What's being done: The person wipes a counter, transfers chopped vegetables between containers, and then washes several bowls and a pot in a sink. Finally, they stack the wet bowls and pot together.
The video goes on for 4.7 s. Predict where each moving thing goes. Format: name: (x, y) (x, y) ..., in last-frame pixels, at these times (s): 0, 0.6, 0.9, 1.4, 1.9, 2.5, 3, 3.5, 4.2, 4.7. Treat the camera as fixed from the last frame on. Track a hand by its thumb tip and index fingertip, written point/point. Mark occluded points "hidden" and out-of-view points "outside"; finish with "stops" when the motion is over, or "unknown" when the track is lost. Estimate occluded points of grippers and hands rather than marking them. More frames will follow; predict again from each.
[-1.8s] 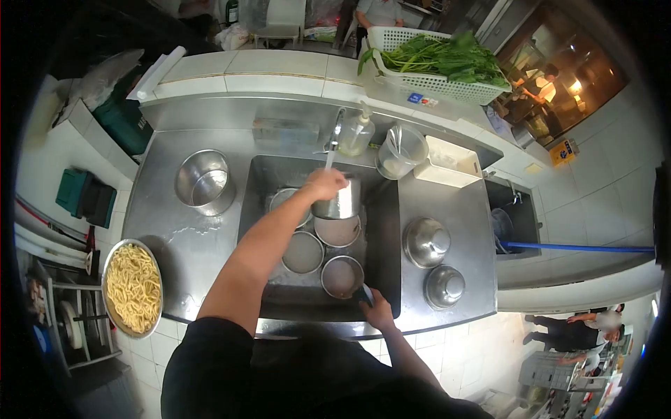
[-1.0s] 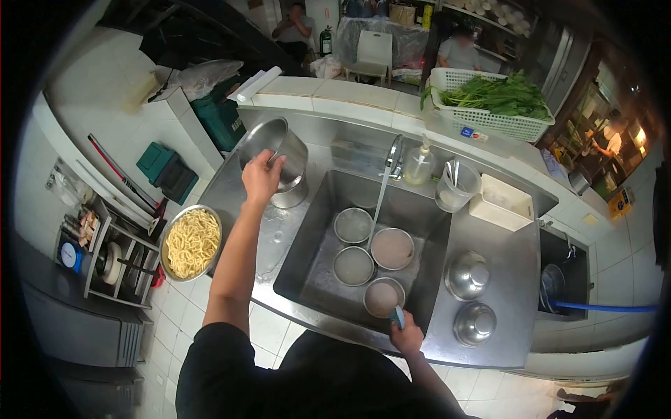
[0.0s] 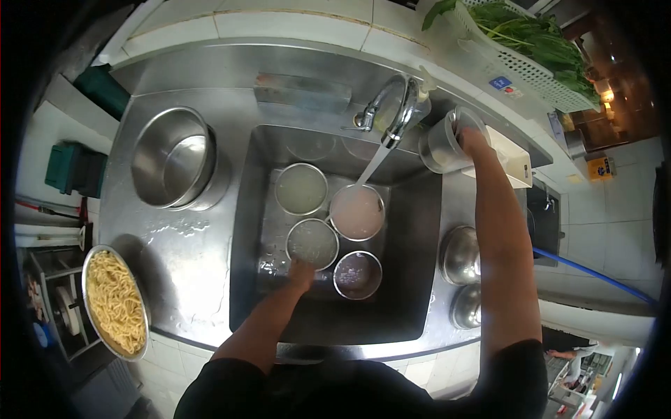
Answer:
stainless steel pot: (311, 244) (309, 258) (316, 252) (331, 190) (325, 203) (338, 209) (328, 215) (347, 193) (348, 204) (362, 212)
blue-green sponge: (435, 204) (345, 203) (316, 228) (386, 213) (367, 176) (385, 212) hidden hidden (369, 190) hidden
left hand: (310, 272)/(311, 268) (308, 235)/(307, 244) (296, 213)/(313, 217) (305, 170)/(323, 168) (307, 170)/(314, 187) (297, 205)/(302, 200) (319, 190)/(319, 201) (314, 185)/(332, 195) (324, 191)/(335, 197) (387, 262)/(379, 195)
right hand: (459, 138)/(459, 135) (361, 201)/(365, 181) (323, 236)/(316, 214) (367, 225)/(377, 199) (352, 200)/(354, 180) (380, 204)/(374, 199) (335, 224)/(328, 206) (340, 208)/(337, 192) (351, 212)/(355, 187) (402, 202)/(377, 193)

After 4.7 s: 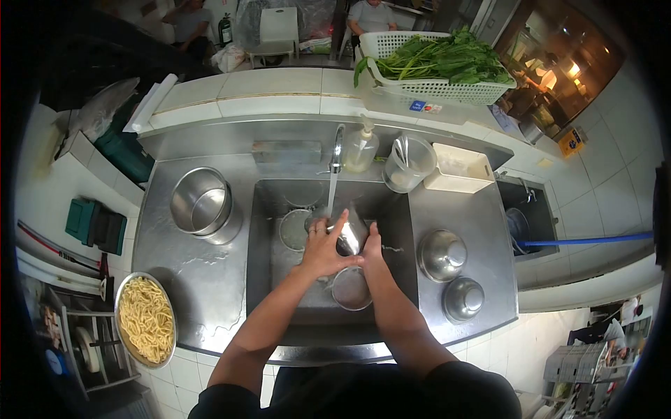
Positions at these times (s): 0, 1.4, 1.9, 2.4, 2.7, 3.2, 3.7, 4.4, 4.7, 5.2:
stainless steel pot: (344, 233) (339, 210) (319, 233) (323, 244) (302, 244) (189, 193) (197, 195) stops
stainless steel pot: (297, 229) (297, 229) (297, 229) (297, 229) (297, 229) (297, 229) (300, 230) (309, 283) (316, 287) (324, 211)
blue-green sponge: hidden (396, 317) (395, 327) (392, 325) (391, 324) (389, 322) (389, 315) (375, 299) (308, 270) (329, 221)
left hand: (358, 257)/(342, 209) (353, 215)/(326, 188) (329, 263)/(317, 220) (333, 265)/(305, 233) (301, 280)/(286, 246) (165, 204)/(166, 207) (312, 245)/(310, 230) (303, 263)/(299, 269) (294, 263)/(304, 276) (290, 202)/(305, 201)
right hand: (371, 218)/(350, 214) (399, 322)/(397, 309) (399, 330)/(398, 318) (396, 329)/(396, 316) (394, 329)/(394, 316) (393, 327)/(394, 314) (393, 323)/(394, 309) (374, 305)/(378, 295) (313, 278)/(309, 265) (325, 235)/(326, 215)

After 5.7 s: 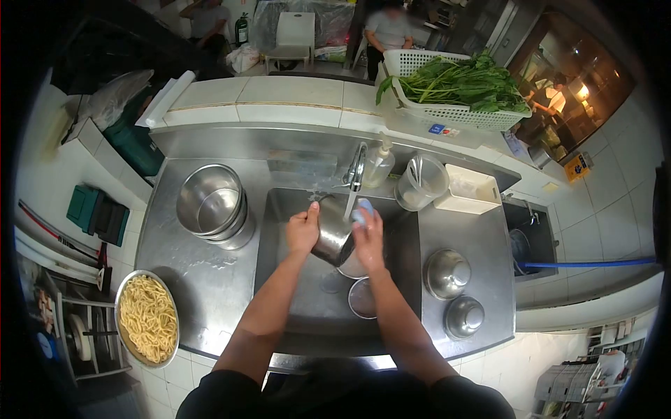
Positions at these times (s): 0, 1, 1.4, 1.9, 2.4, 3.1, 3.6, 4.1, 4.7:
stainless steel pot: (333, 229) (331, 241) (339, 235) (334, 238) (345, 237) (335, 243) (352, 221) (308, 246) (195, 184)
blue-green sponge: (362, 212) hidden hidden hidden hidden hidden (393, 326) (391, 336) (393, 336)
left hand: (313, 201)/(313, 221) (322, 236)/(321, 234) (308, 223)/(316, 235) (314, 223)/(308, 226) (355, 267)/(332, 214) (314, 244)/(310, 221) (361, 241)/(348, 202) (311, 289)/(305, 252) (171, 202)/(155, 201)
right hand: (354, 223)/(357, 210) (345, 229)/(343, 235) (316, 252)/(316, 239) (335, 263)/(330, 249) (371, 222)/(352, 218) (357, 255)/(350, 248) (396, 333)/(396, 318) (395, 344)/(394, 330) (394, 344)/(396, 329)

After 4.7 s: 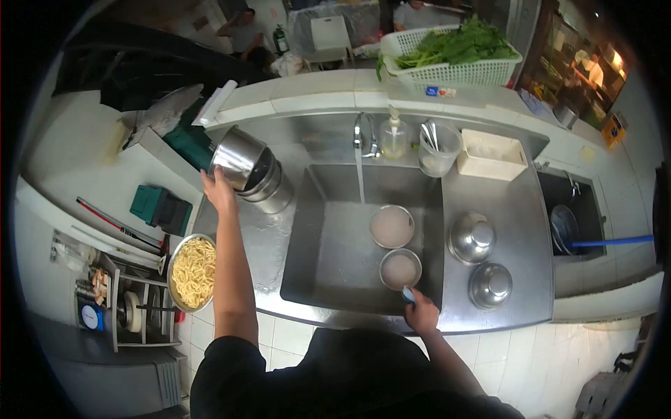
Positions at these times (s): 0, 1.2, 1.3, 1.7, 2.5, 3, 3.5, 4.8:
stainless steel pot: (399, 269) (399, 273) (395, 268) (365, 229) (352, 225) (366, 218) (366, 191) (374, 205)
blue-green sponge: (409, 294) (412, 286) (411, 286) (409, 287) (411, 287) (394, 245) (375, 200) (396, 191)
left hand: (217, 164)/(207, 167) (391, 289)/(395, 284) (391, 283)/(394, 280) (377, 218)/(372, 220) (376, 215)/(371, 214) (342, 184)/(356, 200) (337, 182)/(347, 182) (343, 200)/(341, 205)
right hand: (411, 303)/(412, 286) (413, 296)/(417, 280) (412, 296)/(416, 280) (409, 297)/(414, 281) (411, 295)/(415, 281) (354, 188)/(357, 187) (366, 213)/(368, 196) (385, 186)/(384, 188)

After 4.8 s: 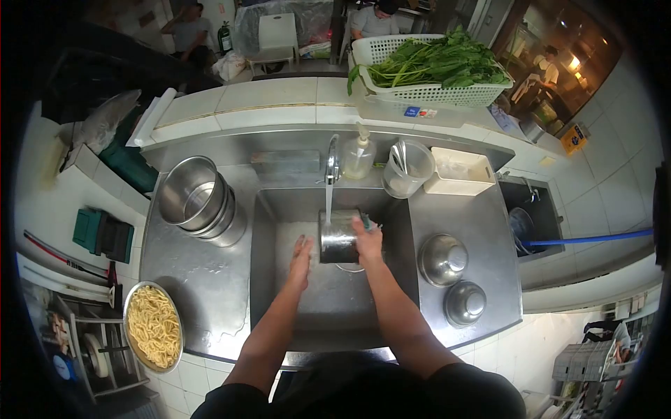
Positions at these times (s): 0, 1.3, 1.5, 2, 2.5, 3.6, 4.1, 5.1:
stainless steel pot: (341, 237) (326, 240) (323, 241) (321, 234) (325, 235) (319, 242) (330, 236) (327, 236)
blue-green sponge: (367, 223) (334, 253) (329, 257) (325, 238) hidden hidden hidden hidden
left hand: (307, 236)/(302, 236) (309, 248)/(291, 218) (303, 248)/(287, 218) (306, 241)/(286, 216) (309, 245)/(287, 216) (304, 237)/(284, 221) (308, 232)/(289, 215) (313, 233)/(295, 221)
right hand: (355, 219)/(352, 219) (312, 279)/(309, 250) (326, 273)/(316, 249) (330, 260)/(317, 249) (322, 273)/(307, 247) (329, 276)/(320, 259) (335, 268)/(320, 251) (316, 234)/(302, 237)

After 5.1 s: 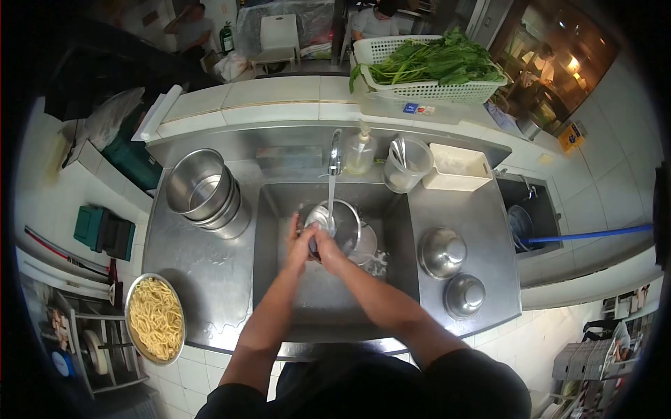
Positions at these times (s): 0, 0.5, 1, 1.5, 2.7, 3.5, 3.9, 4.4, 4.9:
stainless steel pot: (329, 227) (319, 236) (322, 230) (320, 237) (334, 250) (186, 174) stops
stainless steel pot: (360, 244) (360, 244) (360, 244) (360, 244) (360, 244) (360, 244) (360, 244) (354, 244) (337, 251)
blue-green sponge: hidden (318, 260) (321, 251) hidden (394, 312) (386, 321) (386, 314) (388, 308) (383, 302)
left hand: (316, 223)/(298, 213) (302, 225)/(293, 213) (304, 225)/(288, 207) (309, 217)/(306, 218) (303, 238)/(310, 241) (202, 175)/(191, 183) (331, 233)/(327, 217) (375, 254)/(369, 246) (351, 258)/(342, 263)
right hand: (318, 224)/(305, 228) (324, 268)/(317, 251) (329, 258)/(323, 240) (340, 263)/(335, 249) (391, 315)/(396, 308) (385, 324)/(389, 316) (386, 318)/(391, 309) (387, 313)/(393, 304) (381, 306)/(386, 301)

